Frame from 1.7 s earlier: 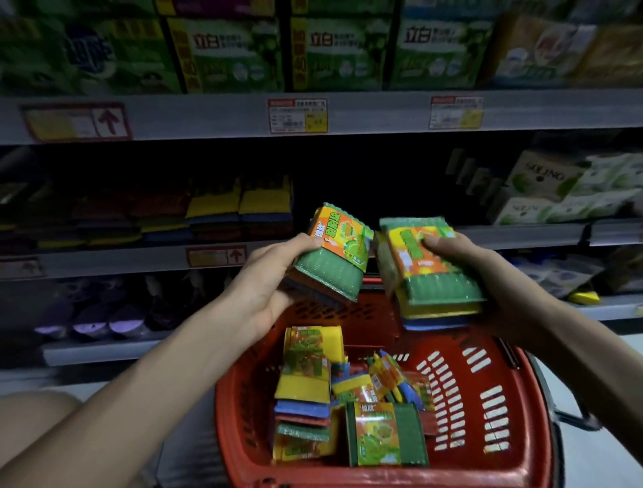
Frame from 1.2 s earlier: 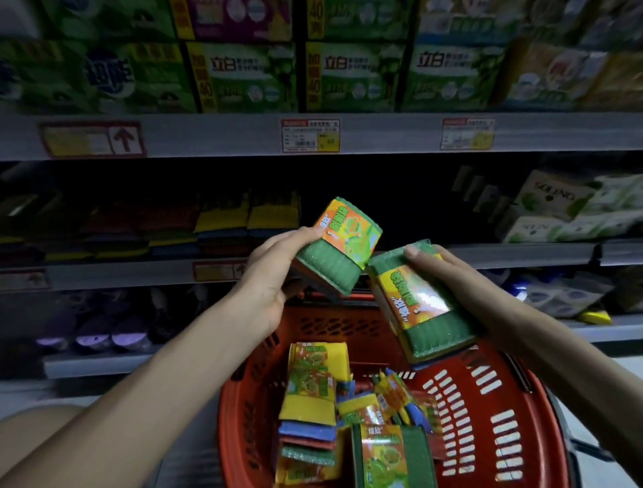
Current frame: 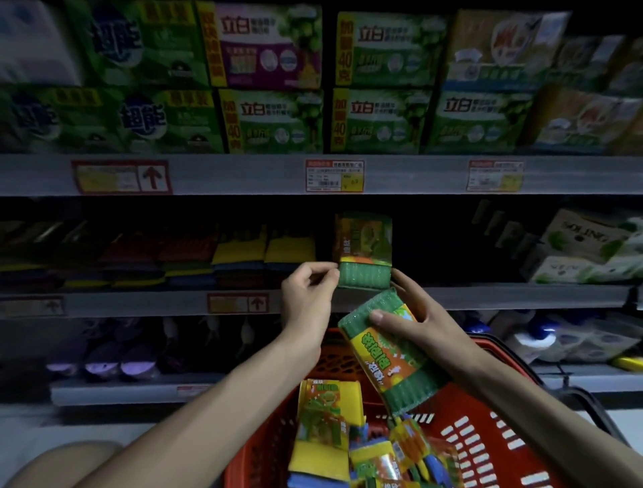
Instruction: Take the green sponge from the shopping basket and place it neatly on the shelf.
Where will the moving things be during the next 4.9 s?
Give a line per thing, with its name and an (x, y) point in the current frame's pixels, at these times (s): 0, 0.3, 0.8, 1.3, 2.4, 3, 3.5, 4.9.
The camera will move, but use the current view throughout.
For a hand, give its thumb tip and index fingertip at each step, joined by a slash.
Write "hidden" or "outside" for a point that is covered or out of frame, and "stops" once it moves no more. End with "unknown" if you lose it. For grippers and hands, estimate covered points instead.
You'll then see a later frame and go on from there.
green-topped multicolor sponge pack: (363, 252) (353, 248) (348, 248) (343, 249) (344, 258) (341, 255) (342, 256) (345, 252)
green-topped multicolor sponge pack: (392, 350) (380, 337) (377, 325) (374, 334) (345, 354) (334, 369) (325, 371) (343, 344)
left hand: (335, 270)/(336, 266) (331, 271)/(334, 257) (337, 273)/(336, 257) (330, 277)/(323, 265) (348, 286)/(332, 304) (356, 312)/(339, 313) (350, 312)/(332, 314) (346, 279)/(338, 289)
right hand: (376, 318)/(385, 261) (360, 306)/(377, 256) (358, 293)/(367, 259) (349, 304)/(363, 260) (381, 291)/(371, 293) (373, 277)/(372, 273) (370, 277)/(367, 270) (389, 291)/(378, 290)

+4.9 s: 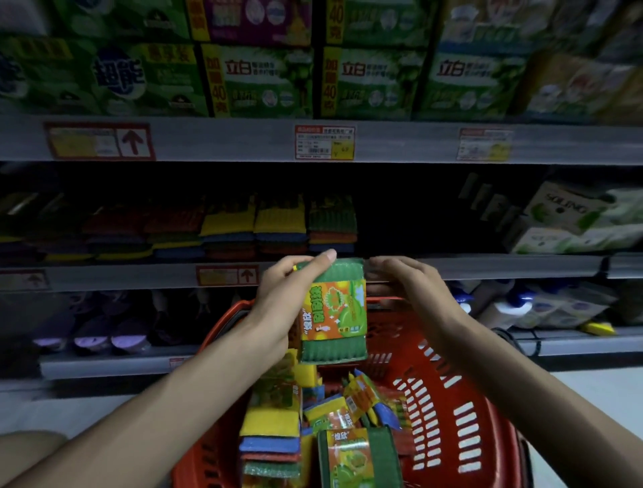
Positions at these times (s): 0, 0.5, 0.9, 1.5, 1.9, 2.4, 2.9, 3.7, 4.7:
green-topped multicolor sponge pack: (333, 311) (413, 285) (477, 311) (467, 333) (451, 321) (430, 320) (435, 286) (424, 295) (449, 280)
left hand: (337, 248)/(328, 259) (391, 260)/(372, 258) (436, 329)/(418, 272) (420, 345)/(406, 285) (411, 320)/(402, 283) (404, 301)/(395, 275) (412, 302)/(403, 233) (457, 327)/(405, 250) (428, 300)/(418, 284)
right hand: (378, 261)/(368, 260) (440, 293)/(439, 269) (497, 337)/(510, 265) (484, 362)/(497, 275) (497, 328)/(488, 264) (460, 321)/(477, 252) (495, 301)/(488, 235) (498, 288)/(485, 227) (441, 282)/(420, 272)

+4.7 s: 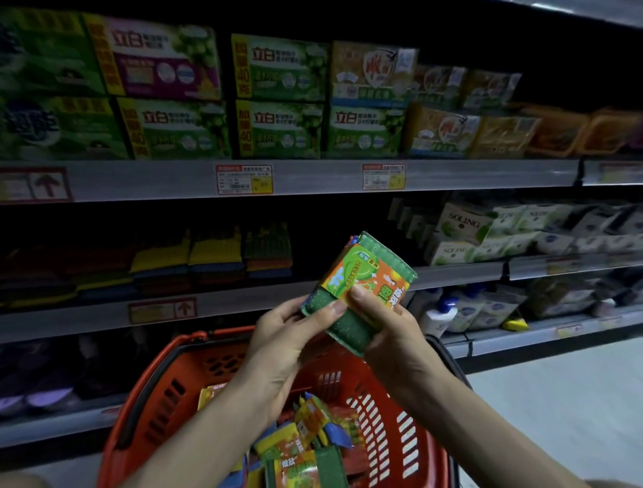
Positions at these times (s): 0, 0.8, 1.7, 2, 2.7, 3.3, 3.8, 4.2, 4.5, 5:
green-topped multicolor sponge pack: (360, 293) (351, 274) (324, 239) (319, 244) (319, 247) stops
left hand: (340, 312)/(337, 299) (333, 288)/(325, 286) (314, 259)/(297, 260) (309, 269)/(293, 262) (267, 273)/(267, 277) (261, 273)/(261, 279) (264, 275)/(262, 280) (267, 280)/(269, 284) (273, 311)/(275, 317) (255, 414)/(259, 409)
right hand: (350, 294)/(340, 288) (344, 263)/(335, 272) (328, 276)/(335, 251) (334, 269)/(333, 252) (325, 267)/(324, 272) (321, 262)/(320, 268) (320, 264)/(321, 273) (320, 269)/(322, 277) (321, 312)/(323, 323) (314, 465)/(313, 426)

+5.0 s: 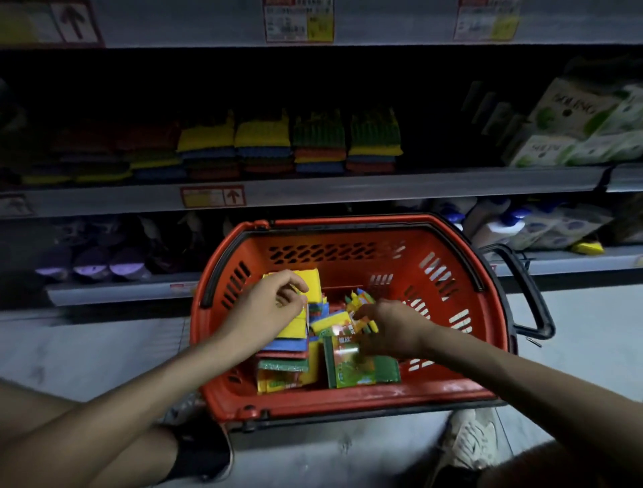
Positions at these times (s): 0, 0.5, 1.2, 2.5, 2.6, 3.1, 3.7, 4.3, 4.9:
green-topped multicolor sponge pack: (361, 361) (359, 361) (391, 299) (283, 267) (281, 264) (285, 267) (341, 369) (380, 334) (352, 194)
multicolor sponge pack with yellow and green faces: (284, 337) (284, 337) (284, 337) (284, 337) (287, 339) (344, 318) (383, 289) (431, 259) (400, 255)
left hand: (304, 297)/(308, 294) (311, 329)/(319, 303) (323, 310)/(321, 303) (274, 252)/(272, 255) (272, 250)/(268, 253) (286, 246)/(279, 240) (355, 377)/(377, 326) (394, 315)/(415, 306) (374, 188)/(321, 158)
right hand: (356, 347)/(356, 317) (355, 373)/(354, 323) (388, 314)/(398, 273) (289, 310)/(304, 325) (277, 318)/(298, 321) (354, 291)/(359, 307) (392, 246)/(389, 277) (433, 231)/(438, 226) (387, 292)/(413, 217)

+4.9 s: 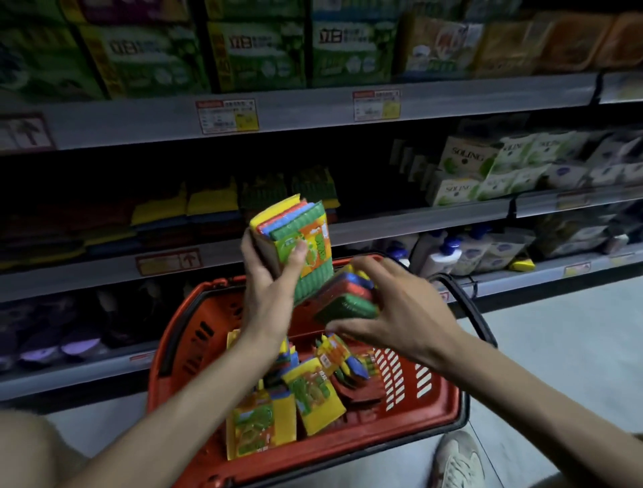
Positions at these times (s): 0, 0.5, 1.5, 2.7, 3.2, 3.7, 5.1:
green-topped multicolor sponge pack: (294, 247) (309, 284) (278, 264) (252, 252) (250, 247) (279, 228) (389, 170)
multicolor sponge pack with yellow and green faces: (345, 295) (338, 351) (338, 318) (325, 294) (324, 300) (406, 271) (411, 263)
left hand: (306, 242)/(261, 220) (298, 261)/(285, 280) (266, 253)/(317, 266) (233, 238)/(285, 249) (231, 231)/(280, 242) (286, 233)/(282, 234) (382, 186)/(364, 194)
right hand: (327, 331)/(347, 260) (340, 392)/(344, 306) (324, 339)/(346, 257) (329, 312)/(345, 233) (343, 303)/(346, 252) (424, 227)/(410, 239) (404, 215)/(404, 180)

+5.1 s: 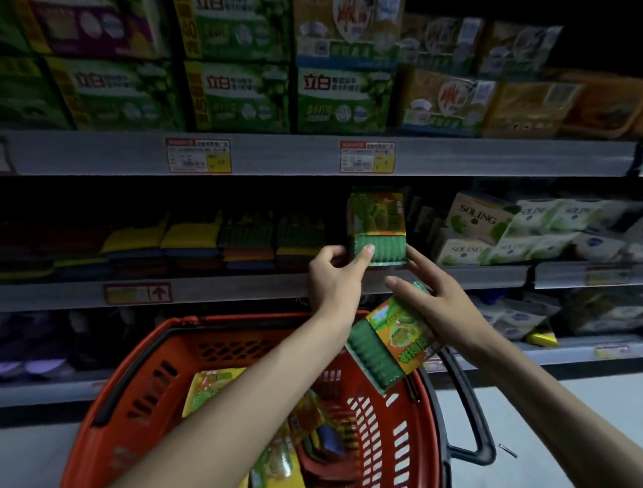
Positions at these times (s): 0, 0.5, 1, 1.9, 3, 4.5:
green-topped multicolor sponge pack: (377, 228) (359, 229) (356, 233) (354, 233) stops
multicolor sponge pack with yellow and green faces: (393, 337) (376, 335) (376, 329) (344, 340) (290, 327) (278, 336)
left hand: (370, 243)/(352, 247) (353, 258)/(333, 251) (361, 255)/(335, 246) (358, 315)/(345, 298) (309, 318)/(296, 287) (301, 324)/(285, 298)
right hand: (388, 281)/(394, 240) (360, 284)/(377, 245) (356, 277)/(370, 247) (349, 261)/(343, 276) (367, 255)/(363, 258) (362, 252)/(359, 260)

